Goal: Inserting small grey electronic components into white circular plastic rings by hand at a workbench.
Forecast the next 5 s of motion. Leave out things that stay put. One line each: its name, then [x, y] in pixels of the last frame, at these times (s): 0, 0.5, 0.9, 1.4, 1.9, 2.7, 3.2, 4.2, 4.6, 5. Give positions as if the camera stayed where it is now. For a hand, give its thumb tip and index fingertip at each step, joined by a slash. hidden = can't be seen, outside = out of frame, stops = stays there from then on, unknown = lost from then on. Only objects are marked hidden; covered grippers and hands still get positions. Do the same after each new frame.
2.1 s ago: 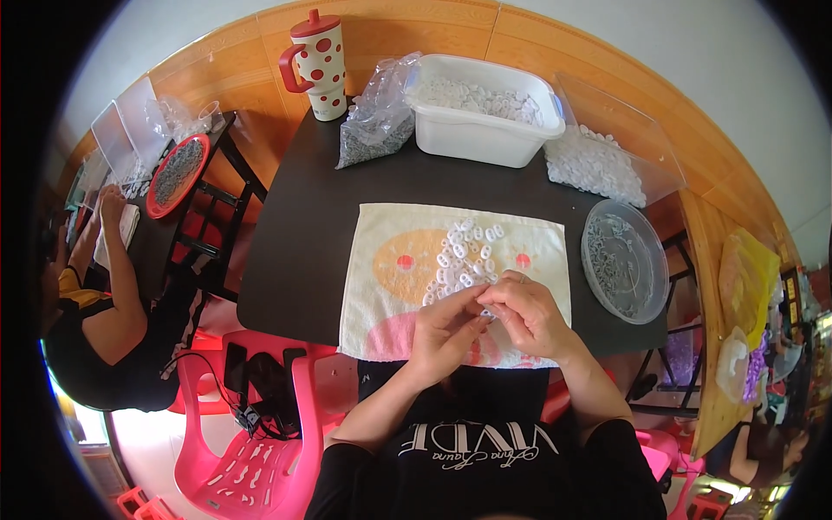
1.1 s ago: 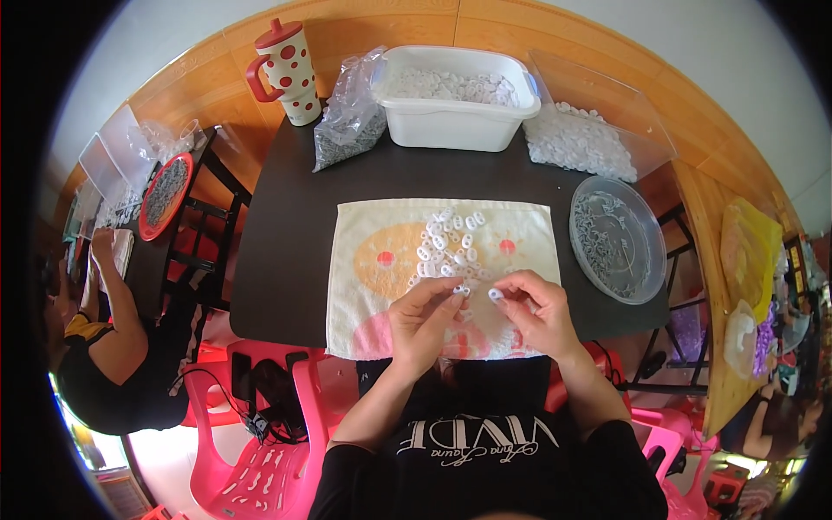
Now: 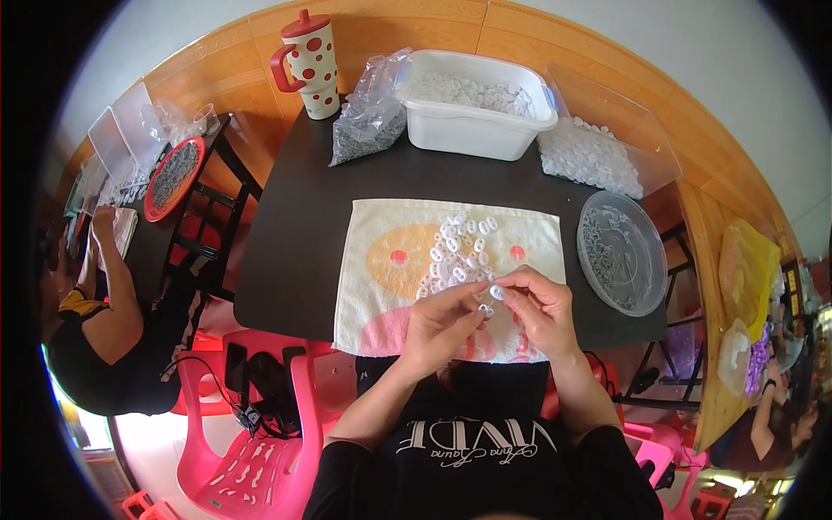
white plastic ring piece: [485, 309] [484, 310] [486, 308] [488, 308] hidden hidden hidden [594, 227] hidden hidden
white oval plastic cap: [497, 292] [492, 294] [485, 300] [488, 306] hidden hidden hidden [594, 227] hidden hidden
left hand: [479, 316]/[485, 285] [477, 314]/[485, 284] [477, 313]/[484, 285] [484, 319]/[490, 291] [486, 320]/[499, 295] [491, 329]/[503, 313] [483, 336]/[498, 327] [495, 336]/[504, 316] [497, 334]/[502, 320] [394, 293]/[391, 267]
right hand: [504, 296]/[498, 288] [499, 298]/[495, 291] [494, 304]/[487, 296] [499, 315]/[493, 300] [515, 321]/[507, 311] [513, 331]/[507, 322] [508, 355]/[515, 346] [604, 238]/[605, 236] [572, 219]/[570, 215] [531, 292]/[526, 271]

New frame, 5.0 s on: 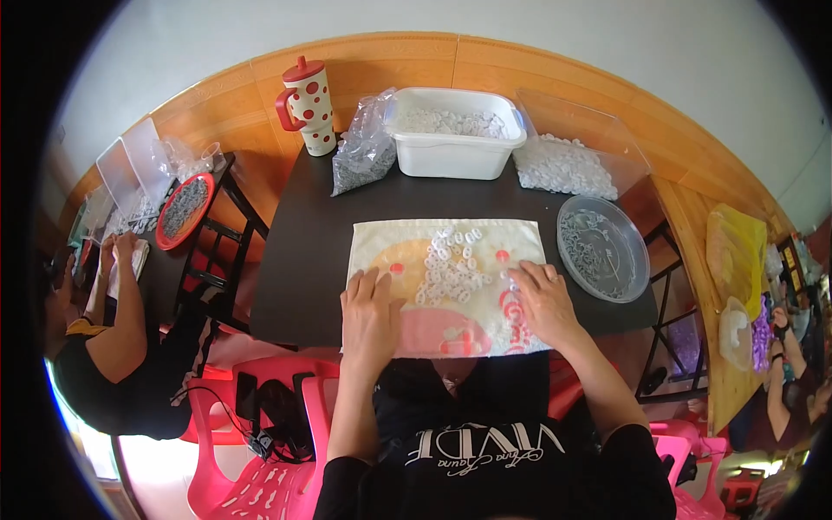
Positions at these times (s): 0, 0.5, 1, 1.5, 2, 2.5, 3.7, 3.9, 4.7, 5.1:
small grey metal component: hidden hidden hidden hidden hidden hidden hidden hidden [514, 284] [483, 302]
left hand: [396, 300]/[391, 277] [400, 282]/[392, 263] [409, 289]/[398, 270] [413, 298]/[397, 269] [406, 304]/[396, 275] [400, 307]/[396, 284] [472, 317]/[482, 307] [474, 317]/[483, 308] [477, 319]/[481, 296] [478, 319]/[479, 288]
right hand: [521, 293]/[514, 273] [527, 271]/[520, 253] [497, 255]/[486, 247] [487, 254]/[479, 250] [505, 296]/[496, 290] [486, 303]/[485, 292] [616, 270]/[613, 262] [612, 276]/[608, 267] [534, 285]/[529, 280] [490, 300]/[490, 295]

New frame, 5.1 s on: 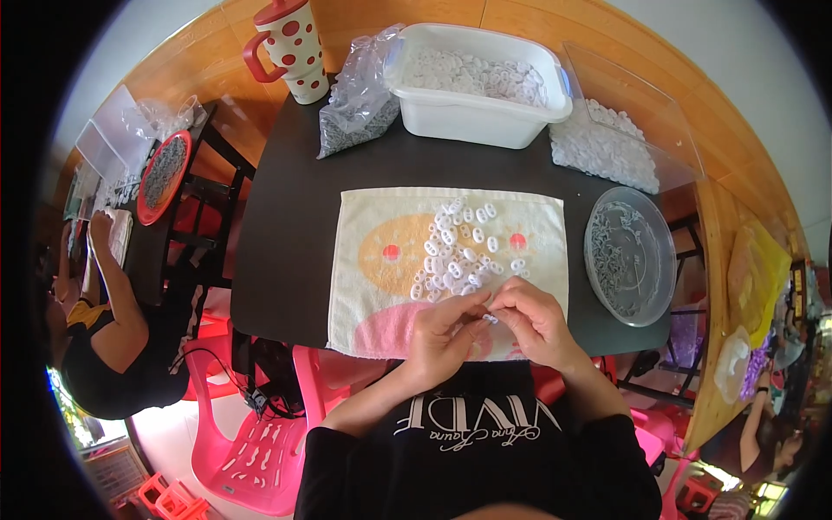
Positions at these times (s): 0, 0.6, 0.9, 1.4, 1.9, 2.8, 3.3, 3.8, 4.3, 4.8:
white oval plastic cap: hidden hidden hidden hidden [523, 276] [495, 302] [488, 308] [493, 309] hidden hidden
right hand: [496, 311]/[497, 308] [495, 316]/[500, 312] [496, 318]/[501, 310] [500, 313]/[492, 302] [536, 285]/[535, 277] [504, 305]/[497, 297] [499, 309]/[492, 301] [504, 315]/[498, 305] [506, 317]/[495, 308] [498, 331]/[492, 320]

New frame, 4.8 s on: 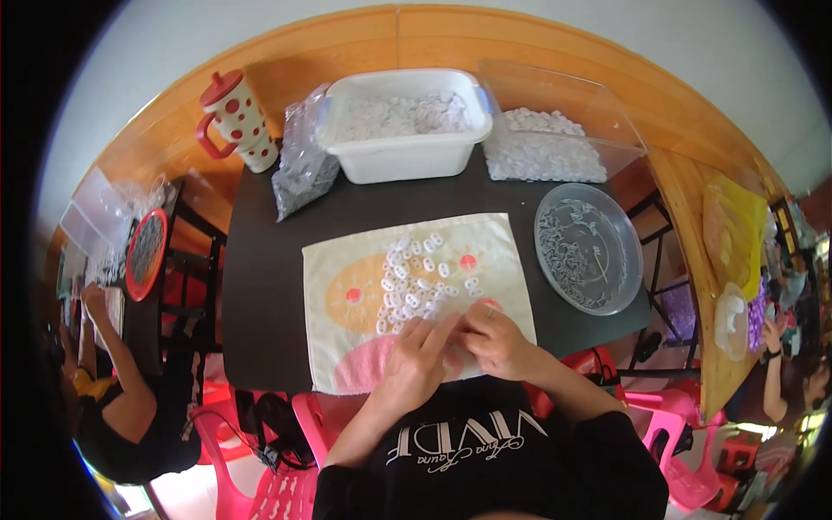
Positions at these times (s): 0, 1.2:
right hand: [470, 349]/[460, 340] [572, 169]/[570, 169]

